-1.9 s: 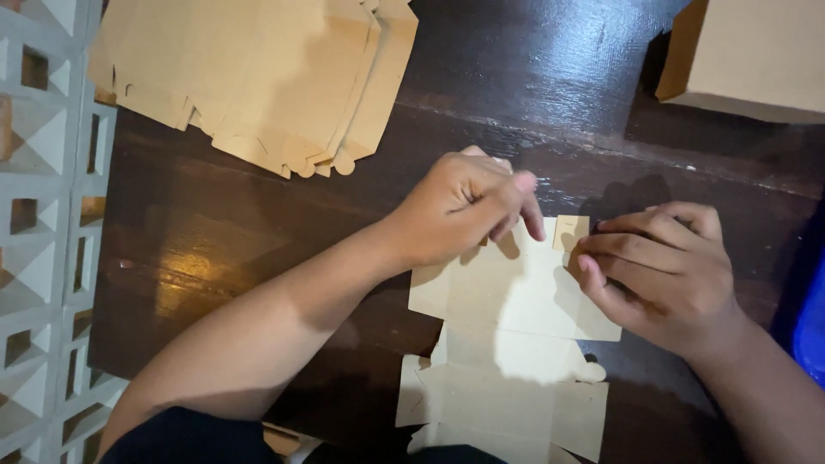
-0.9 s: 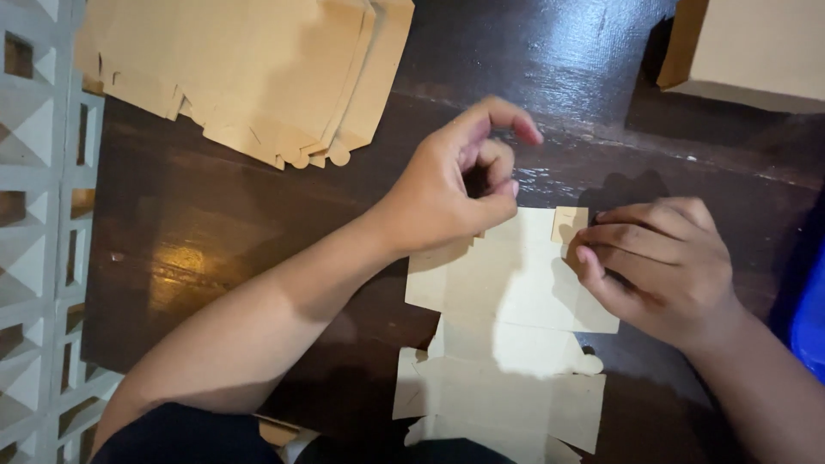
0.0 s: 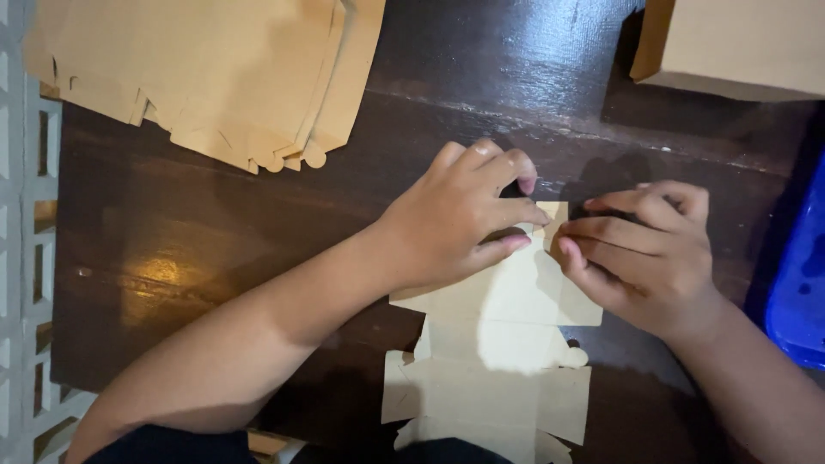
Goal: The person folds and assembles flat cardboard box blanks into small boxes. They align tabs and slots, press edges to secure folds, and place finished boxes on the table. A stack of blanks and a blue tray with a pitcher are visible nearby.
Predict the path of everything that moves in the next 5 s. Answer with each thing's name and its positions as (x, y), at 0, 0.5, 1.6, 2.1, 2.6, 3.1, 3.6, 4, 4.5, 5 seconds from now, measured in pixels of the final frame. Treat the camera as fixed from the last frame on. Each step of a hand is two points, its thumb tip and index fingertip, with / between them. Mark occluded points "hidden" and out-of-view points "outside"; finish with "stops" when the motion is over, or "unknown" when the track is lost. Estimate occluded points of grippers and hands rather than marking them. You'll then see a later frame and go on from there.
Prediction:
left hand: (525, 241)/(538, 223) (526, 240)/(535, 216) (529, 238)/(527, 219) (536, 242)/(530, 227) (536, 247)/(531, 235) stops
right hand: (557, 232)/(569, 252) (560, 223)/(569, 231) (558, 240)/(561, 236) (551, 248)/(569, 243) (564, 250)/(589, 273) (556, 252)/(592, 275) (551, 256)/(578, 269) (544, 261)/(584, 269) (546, 262)/(591, 262) (547, 263)/(589, 269)

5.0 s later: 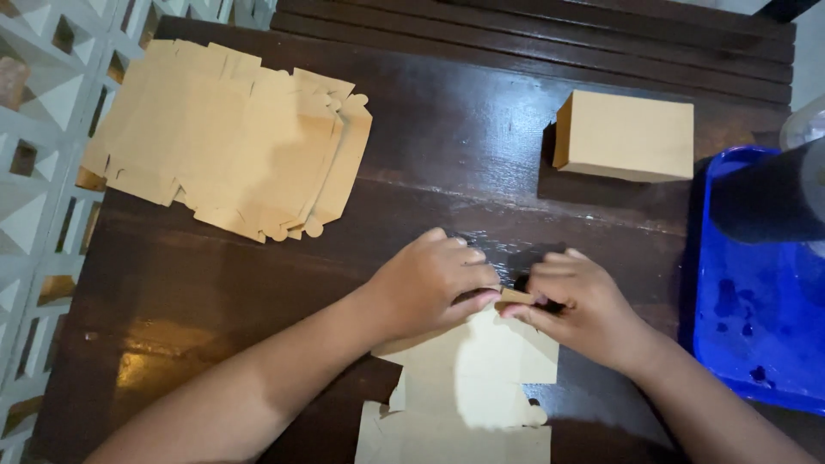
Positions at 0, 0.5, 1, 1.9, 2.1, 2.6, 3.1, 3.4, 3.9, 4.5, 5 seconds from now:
right hand: (505, 309)/(540, 314) (505, 307)/(533, 313) (503, 312)/(533, 312) (511, 297)/(535, 314) (517, 297)/(541, 319) (514, 297)/(540, 314) (508, 301)/(539, 314) (506, 307)/(541, 315) (501, 314)/(538, 316) (502, 311)/(543, 317) (500, 319)/(543, 319)

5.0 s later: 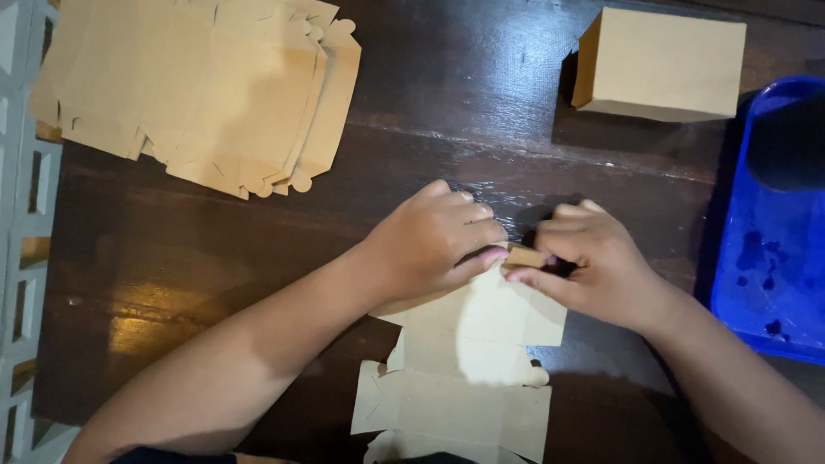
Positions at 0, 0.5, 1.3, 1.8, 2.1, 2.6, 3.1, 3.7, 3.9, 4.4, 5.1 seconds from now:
right hand: (507, 278)/(553, 276) (515, 269)/(558, 278) (515, 260)/(560, 280) (514, 264)/(561, 281) (529, 246)/(565, 282) (526, 246)/(563, 280) (520, 253)/(560, 279) (521, 254)/(564, 281) (506, 278)/(555, 281) (531, 246)/(567, 284) (509, 274)/(563, 282)

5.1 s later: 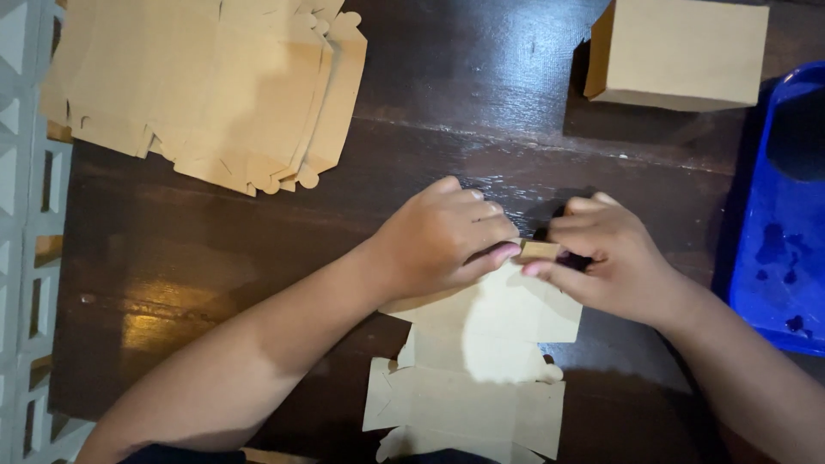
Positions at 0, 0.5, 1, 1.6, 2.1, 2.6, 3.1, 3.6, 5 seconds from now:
flat cardboard box blank: (472, 349) (487, 333) (489, 302) (492, 294) (500, 286) (505, 282) (491, 281) (473, 298) (409, 227)
left hand: (514, 251)/(508, 242) (490, 218)/(507, 173) (495, 199)/(473, 204) (489, 171)/(469, 198) (477, 184)/(479, 149) (463, 170)/(471, 185) (485, 185)/(493, 147) (488, 212)/(500, 173) (470, 340)/(534, 222)
right hand: (521, 270)/(576, 278) (558, 226)/(582, 270) (598, 196)/(610, 258) (573, 211)/(600, 258) (578, 204)/(587, 192) (596, 202)/(582, 198) (580, 199)/(582, 186) (550, 247)/(536, 262) (494, 330)/(484, 315)

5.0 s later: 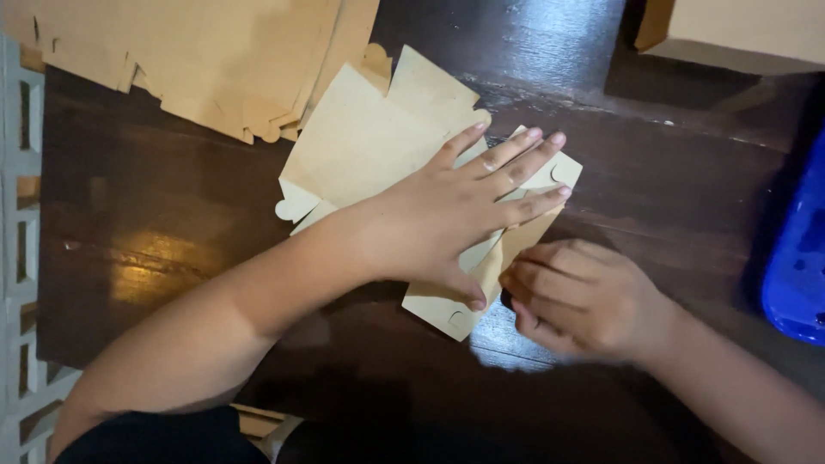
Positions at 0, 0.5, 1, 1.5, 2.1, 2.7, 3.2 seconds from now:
left hand: (482, 313)/(565, 189) (478, 314)/(562, 189) (521, 229)/(557, 192) (528, 224)/(553, 194) (525, 233)/(556, 192) stops
right hand: (513, 304)/(503, 287) (524, 271)/(524, 262) (509, 303)/(509, 287) (531, 267)/(531, 263) (531, 267)/(529, 265) (522, 273)/(525, 273) (526, 278)/(518, 285)

